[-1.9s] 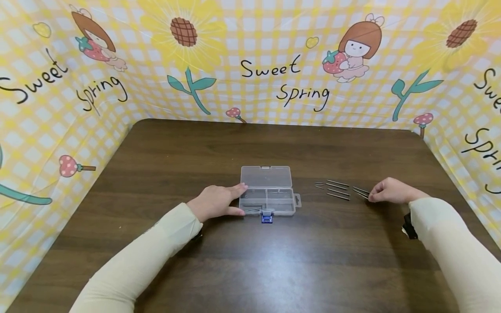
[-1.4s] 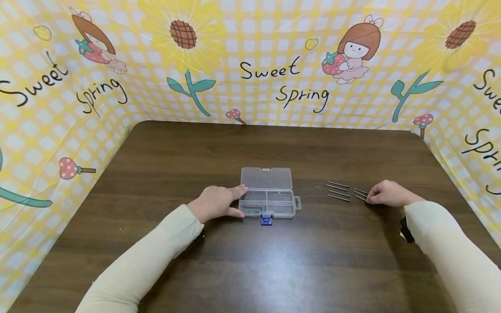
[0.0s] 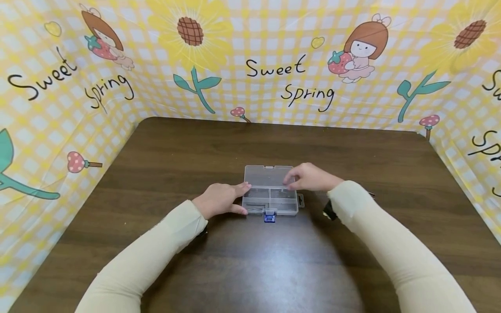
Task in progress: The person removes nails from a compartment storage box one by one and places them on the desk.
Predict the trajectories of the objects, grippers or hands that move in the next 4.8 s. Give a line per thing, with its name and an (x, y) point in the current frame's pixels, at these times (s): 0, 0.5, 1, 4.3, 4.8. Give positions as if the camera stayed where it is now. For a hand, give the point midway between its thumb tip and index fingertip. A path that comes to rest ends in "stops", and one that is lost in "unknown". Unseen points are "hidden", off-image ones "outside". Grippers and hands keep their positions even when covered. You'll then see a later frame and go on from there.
right hand: (278, 187) (251, 203) (249, 206) unknown

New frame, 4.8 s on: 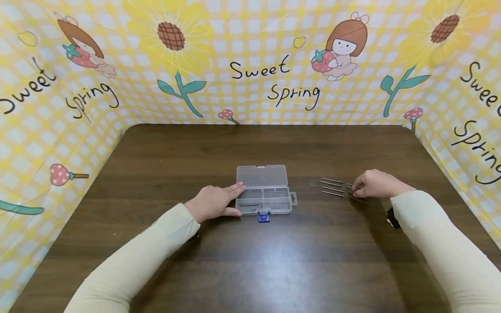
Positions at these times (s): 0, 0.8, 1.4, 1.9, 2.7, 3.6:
right hand: (342, 194) (318, 190) (277, 189) (247, 199) (243, 208) (243, 205)

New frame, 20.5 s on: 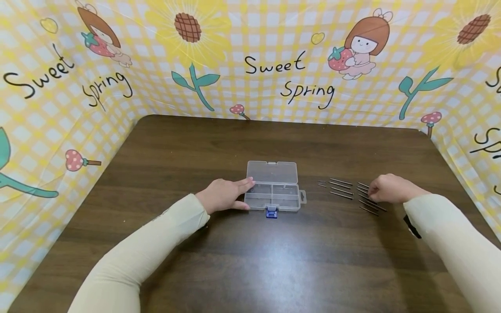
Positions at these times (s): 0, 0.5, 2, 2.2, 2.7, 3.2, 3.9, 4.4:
long steel nail: hidden hidden hidden hidden hidden (255, 199) (264, 198) (300, 202)

